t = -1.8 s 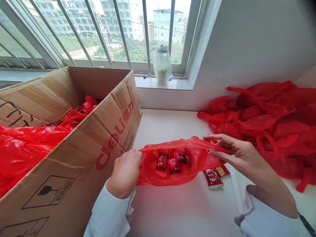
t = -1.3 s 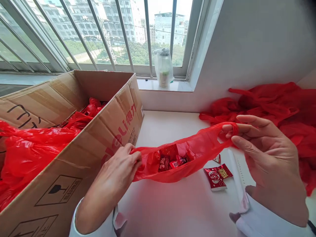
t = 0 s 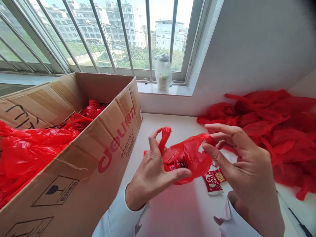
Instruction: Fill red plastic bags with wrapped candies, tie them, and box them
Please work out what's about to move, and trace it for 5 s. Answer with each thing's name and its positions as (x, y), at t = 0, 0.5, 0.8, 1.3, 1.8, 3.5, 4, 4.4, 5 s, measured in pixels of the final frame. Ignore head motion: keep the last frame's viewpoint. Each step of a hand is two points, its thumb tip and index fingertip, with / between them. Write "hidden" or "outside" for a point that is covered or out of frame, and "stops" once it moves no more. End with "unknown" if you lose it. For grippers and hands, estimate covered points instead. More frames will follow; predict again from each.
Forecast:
red plastic bag of candies: (183, 160) (174, 173) (165, 170) (172, 172) (172, 169) hidden hidden hidden hidden
red plastic bag of candies: hidden hidden hidden hidden hidden hidden hidden (264, 149) (172, 151)
left hand: (188, 169)/(166, 135) (176, 150)/(171, 176) (175, 161)/(177, 164) (167, 149)/(170, 161) (162, 177)/(162, 191) unknown
right hand: (205, 146)/(204, 132) (184, 151)/(177, 146) (183, 184)/(177, 188) (170, 153)/(160, 151) (186, 141)/(182, 143) unknown

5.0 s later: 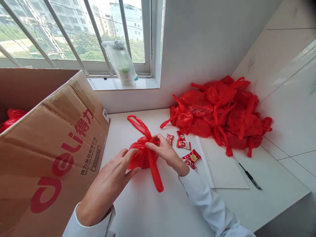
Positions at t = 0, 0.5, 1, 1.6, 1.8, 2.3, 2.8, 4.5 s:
red plastic bag of candies: (144, 153) (145, 159) (144, 162) (146, 158) (144, 163) (145, 161) (148, 161) (149, 165)
left hand: (137, 164)/(141, 158) (140, 156)/(144, 145) (135, 158)/(138, 155) (137, 156)/(142, 151) (137, 153)/(143, 151) (123, 152)/(129, 153) (130, 160)/(137, 162) unknown
right hand: (146, 143)/(149, 141) (148, 152)/(149, 150) (153, 147)/(157, 150) (151, 142)/(150, 136) (142, 151)/(142, 142) (175, 146)/(172, 146) (171, 143)/(160, 141) (172, 148)/(168, 144)

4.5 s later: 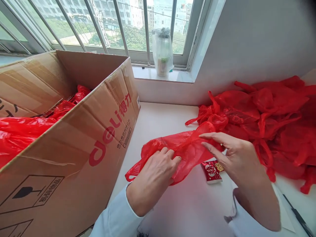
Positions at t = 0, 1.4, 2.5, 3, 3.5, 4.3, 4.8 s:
red plastic bag of candies: (175, 155) (168, 144) (167, 148) (170, 150) (167, 150) (167, 146) (166, 145)
right hand: (204, 145)/(199, 139) (187, 158)/(181, 134) (182, 145)/(184, 147) (188, 143)/(190, 143) (178, 150)/(175, 150) (174, 148)/(172, 145) (174, 158)/(168, 148)

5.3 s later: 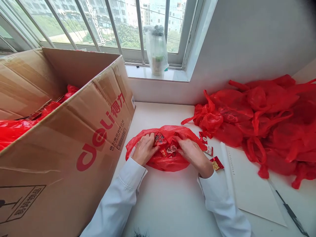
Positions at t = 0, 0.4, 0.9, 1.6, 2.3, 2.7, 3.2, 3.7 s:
red plastic bag of candies: (166, 149) (166, 146) (167, 148) (175, 153) (183, 148) (190, 149) (188, 151) (192, 149)
left hand: (158, 145)/(155, 144) (158, 137)/(154, 138) (159, 149)/(163, 138) (168, 160)/(176, 146) (167, 148)/(178, 134) (183, 140)/(184, 126) (187, 144)/(189, 130) (186, 144)/(185, 123)
right hand: (180, 148)/(174, 139) (182, 148)/(176, 142) (183, 141)/(177, 138) (199, 155)/(189, 148) (227, 134)/(212, 127) (236, 134)/(224, 130) (214, 143)/(210, 136) (228, 128)/(223, 128)

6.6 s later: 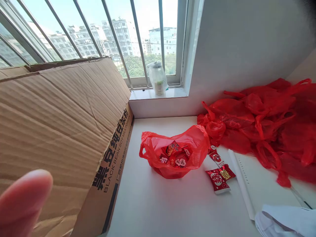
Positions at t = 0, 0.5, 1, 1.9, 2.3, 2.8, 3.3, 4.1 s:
red plastic bag of candies: (175, 155) (175, 155) (175, 155) (171, 155) (170, 162) (174, 157) stops

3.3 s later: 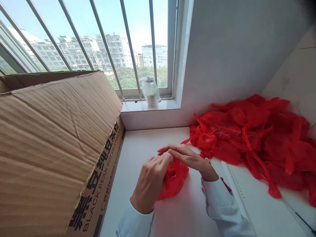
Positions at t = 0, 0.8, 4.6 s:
left hand: (160, 164)/(168, 168) (160, 184)/(155, 189) (151, 186)/(152, 175)
right hand: (170, 149)/(161, 151) (180, 152)/(180, 154) (304, 143)/outside

